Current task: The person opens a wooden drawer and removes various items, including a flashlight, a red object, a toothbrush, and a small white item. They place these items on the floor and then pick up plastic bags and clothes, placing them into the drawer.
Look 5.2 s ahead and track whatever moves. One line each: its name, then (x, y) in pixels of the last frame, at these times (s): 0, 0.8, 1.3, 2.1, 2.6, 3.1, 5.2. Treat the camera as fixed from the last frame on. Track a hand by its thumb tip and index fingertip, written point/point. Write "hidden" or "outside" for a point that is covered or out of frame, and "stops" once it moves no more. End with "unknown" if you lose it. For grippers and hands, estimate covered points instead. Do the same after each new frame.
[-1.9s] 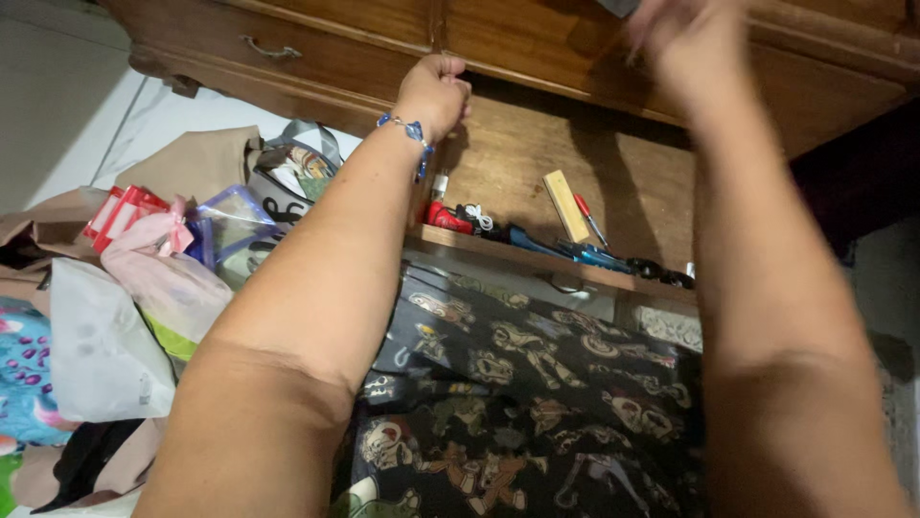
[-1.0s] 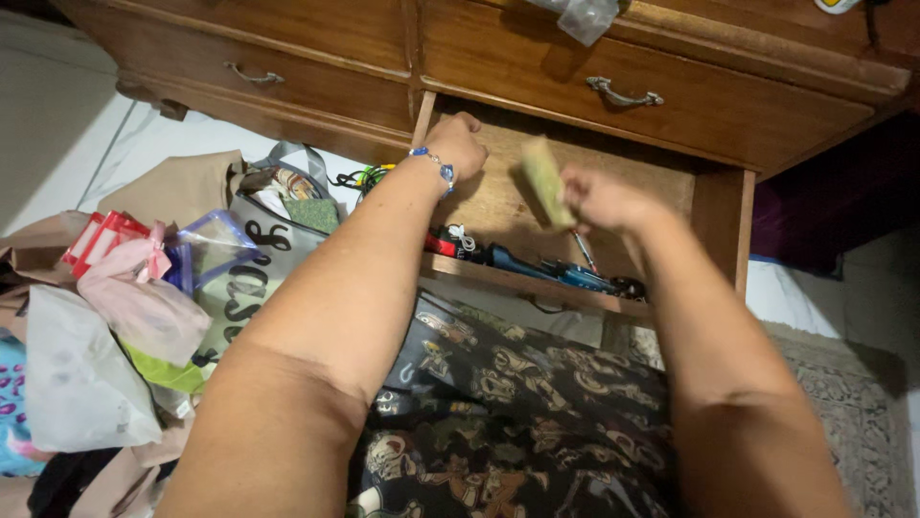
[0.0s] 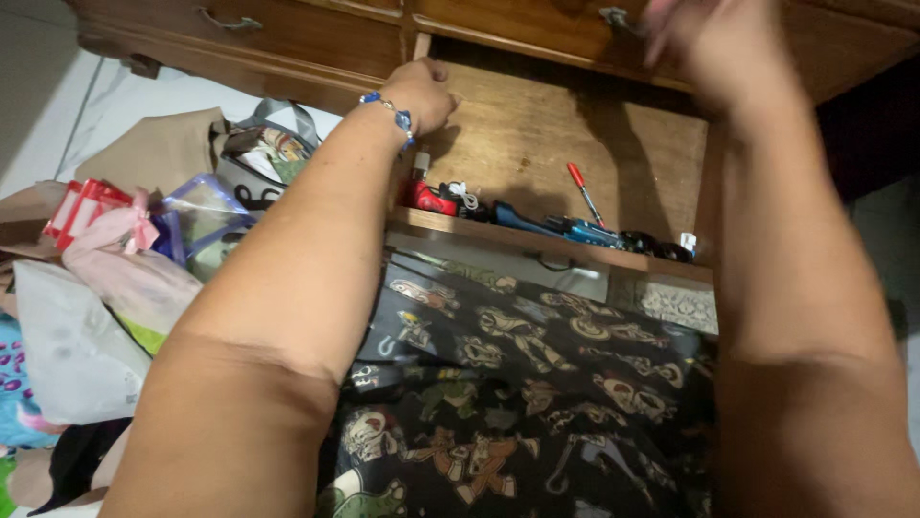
red pen: (585, 194) (585, 162) (565, 194) outside hidden hidden hidden
blue plastic package: (589, 233) (589, 233) (564, 219) outside hidden hidden hidden
left hand: (454, 101)/(440, 75) (478, 122)/(464, 94) (481, 130)/(470, 102) (487, 137)/(479, 111) (478, 144)/(470, 123) (473, 147)/(465, 136) (498, 181)/(498, 161)
right hand: (644, 58)/(642, 49) (579, 180)/(577, 174) (568, 224)/(565, 202) outside unknown

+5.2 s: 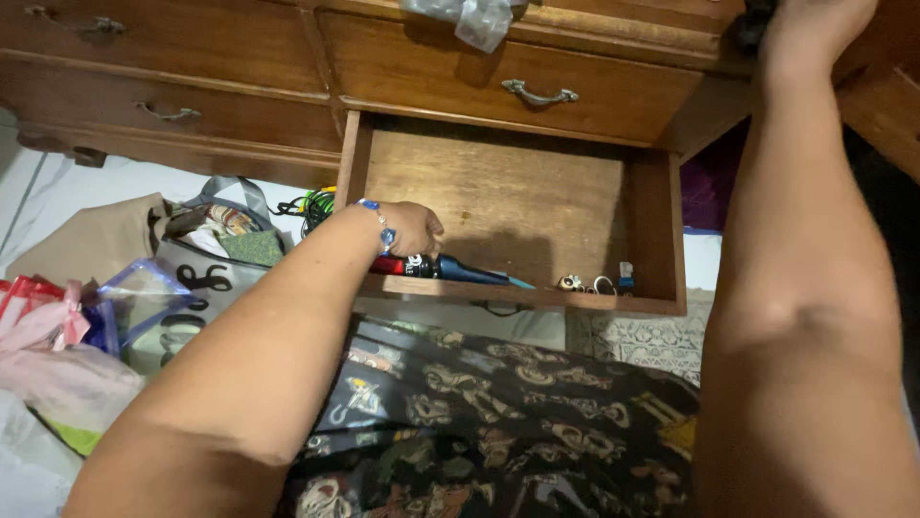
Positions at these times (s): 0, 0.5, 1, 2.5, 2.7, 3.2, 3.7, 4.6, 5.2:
red pen: hidden hidden hidden (578, 256) (564, 217) (493, 274) (487, 253) (496, 199) (508, 199)
blue and black electric shaver: (463, 270) (463, 270) (463, 270) (463, 270) (463, 270) (453, 278) (459, 268) (448, 169) (395, 140)
small blue clip: (627, 282) (627, 282) (627, 282) (540, 270) (525, 270) hidden hidden hidden hidden
left hand: (436, 254)/(436, 233) (430, 249)/(434, 226) (441, 252)/(438, 243) (436, 252)/(437, 233) (442, 258)/(441, 244) (417, 274)/(424, 263) (406, 257)/(427, 249) (445, 164)/(444, 146) (420, 143)/(366, 69)

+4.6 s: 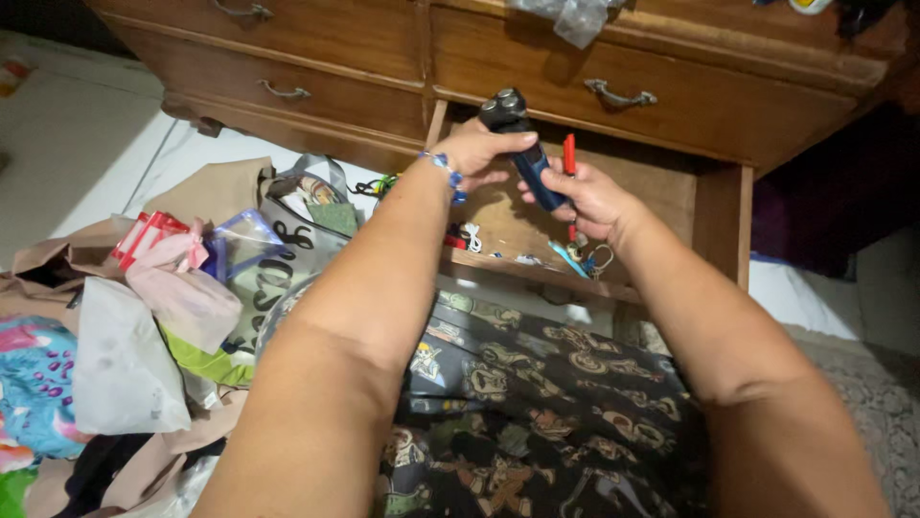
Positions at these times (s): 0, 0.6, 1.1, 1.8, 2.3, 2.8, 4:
red pen: (569, 184) (577, 192) (490, 232) (486, 231) (490, 237) (549, 199) (588, 169)
blue and black electric shaver: (528, 152) (483, 122) (442, 133) (352, 61) (270, 48) (267, 49) (411, 67)
red miniature boxing glove: (456, 239) (456, 239) (456, 239) (456, 239) (462, 250) (507, 216) (528, 130)
coiled white cable: (471, 236) (471, 236) (471, 236) hidden hidden (531, 213) (570, 167)
left hand: (528, 145)/(527, 131) (508, 122)/(469, 52) (480, 117)/(444, 88) (324, 23)/(338, 25) (221, 29)/(254, 14) (269, 24)/(264, 4) (450, 54)/(437, 46)
right hand: (547, 176)/(532, 176) (558, 193)/(556, 187) (480, 250)/(495, 252) (476, 244)/(473, 242) (492, 260)/(488, 250) (530, 222)/(541, 221) (557, 153)/(562, 146)

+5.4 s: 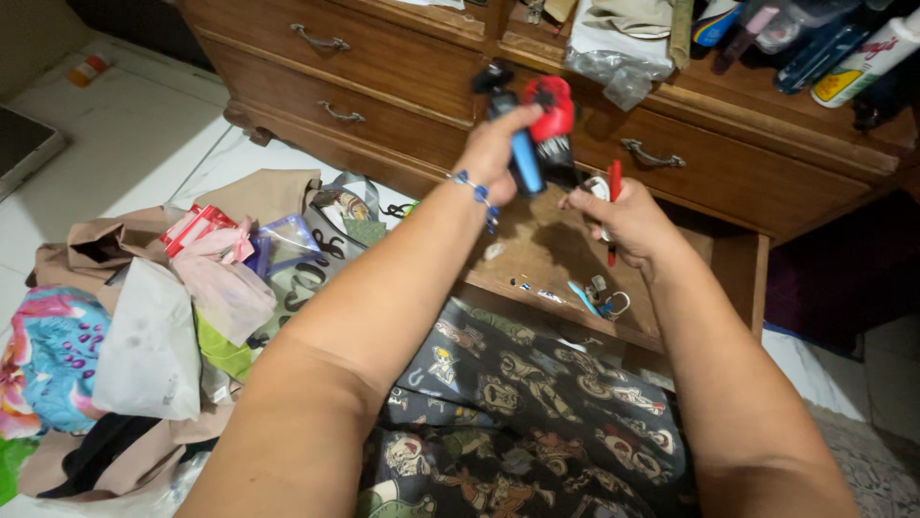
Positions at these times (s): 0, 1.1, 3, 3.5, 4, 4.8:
red pen: (614, 209) (588, 184) hidden hidden hidden hidden
blue and black electric shaver: (513, 129) (554, 139) hidden hidden hidden hidden
red miniature boxing glove: (551, 121) (581, 138) hidden hidden hidden hidden
coiled white cable: (598, 199) (571, 222) hidden hidden hidden hidden
small white adapter: (493, 252) (493, 252) (493, 252) (493, 252) (493, 252) (487, 220)
left hand: (536, 108)/(540, 112) (545, 112)/(562, 113) (467, 101)/(475, 93) (470, 104)/(477, 97) (459, 109)/(467, 106) (478, 149)/(478, 148)
right hand: (573, 196)/(570, 202) (559, 162)/(571, 147) unknown

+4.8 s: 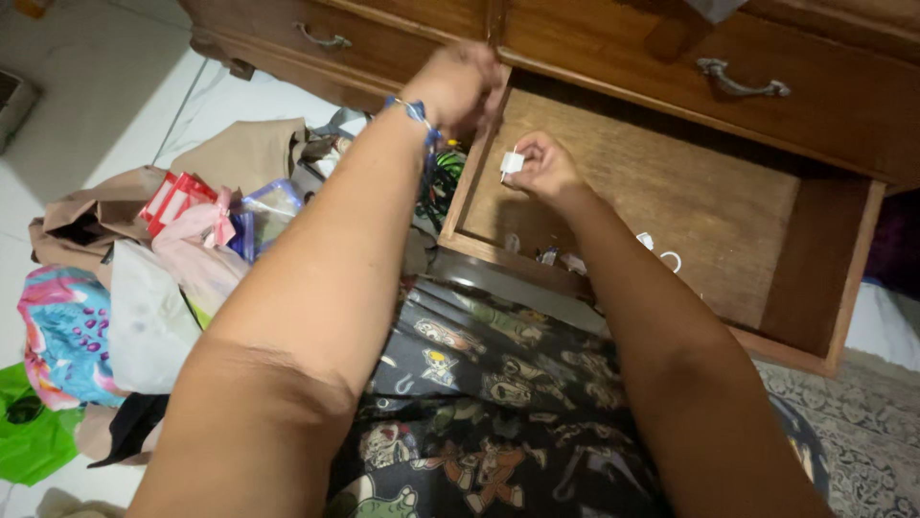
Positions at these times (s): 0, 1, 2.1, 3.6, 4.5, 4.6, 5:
small white adapter: (512, 164) (633, 83) hidden hidden hidden hidden hidden
white plastic ring: (668, 262) (668, 262) (668, 262) (653, 252) (667, 254) (669, 254) (677, 256)
white toothbrush: (610, 270) (610, 270) (610, 270) (610, 270) (614, 257) (615, 255) (617, 247)
small blue clip: (658, 272) (658, 272) (658, 272) (647, 243) hidden hidden hidden
left hand: (497, 79)/(498, 78) (623, 67)/(630, 70) (553, 98)/(552, 101) (562, 200)/(543, 194) (544, 197)/(541, 201) (534, 204)/(533, 207) (523, 246)/(527, 248)
right hand: (508, 176)/(517, 148) (640, 85)/(642, 74) (881, 62)/(864, 65) (672, 232)/(664, 227) (618, 281)/(601, 280) (619, 282)/(594, 274) (620, 247)/(599, 249)

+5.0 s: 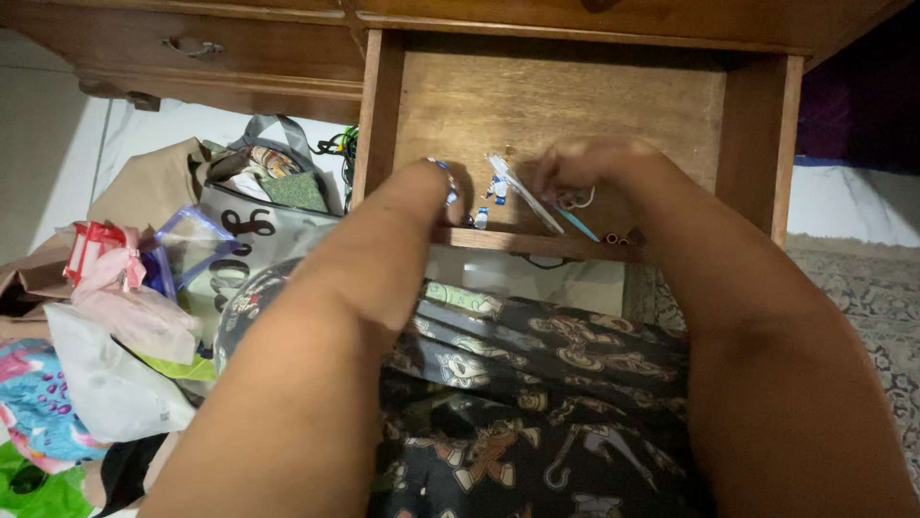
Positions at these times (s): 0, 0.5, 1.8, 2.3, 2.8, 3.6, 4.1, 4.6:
white plastic ring: (578, 193) (578, 193) (578, 193) (578, 193) (578, 193) (578, 193) (595, 163) (557, 117)
white toothbrush: (525, 194) (540, 177) stops
small blue and white figurine: (482, 217) (482, 217) (482, 217) (482, 217) (501, 230) hidden hidden hidden
left hand: (449, 216)/(456, 215) (466, 160)/(482, 148) (473, 142)/(473, 143) (452, 147)/(464, 143) (464, 152)/(474, 155) (503, 103)/(491, 112) (516, 122)/(527, 128) (542, 114)/(530, 132)
right hand: (551, 188)/(532, 196) (556, 175)/(542, 173) (477, 144)/(474, 140) (508, 180)/(511, 179) (503, 222)/(498, 226) (587, 148)/(584, 143) (585, 156)/(593, 157) (551, 120)/(554, 123)

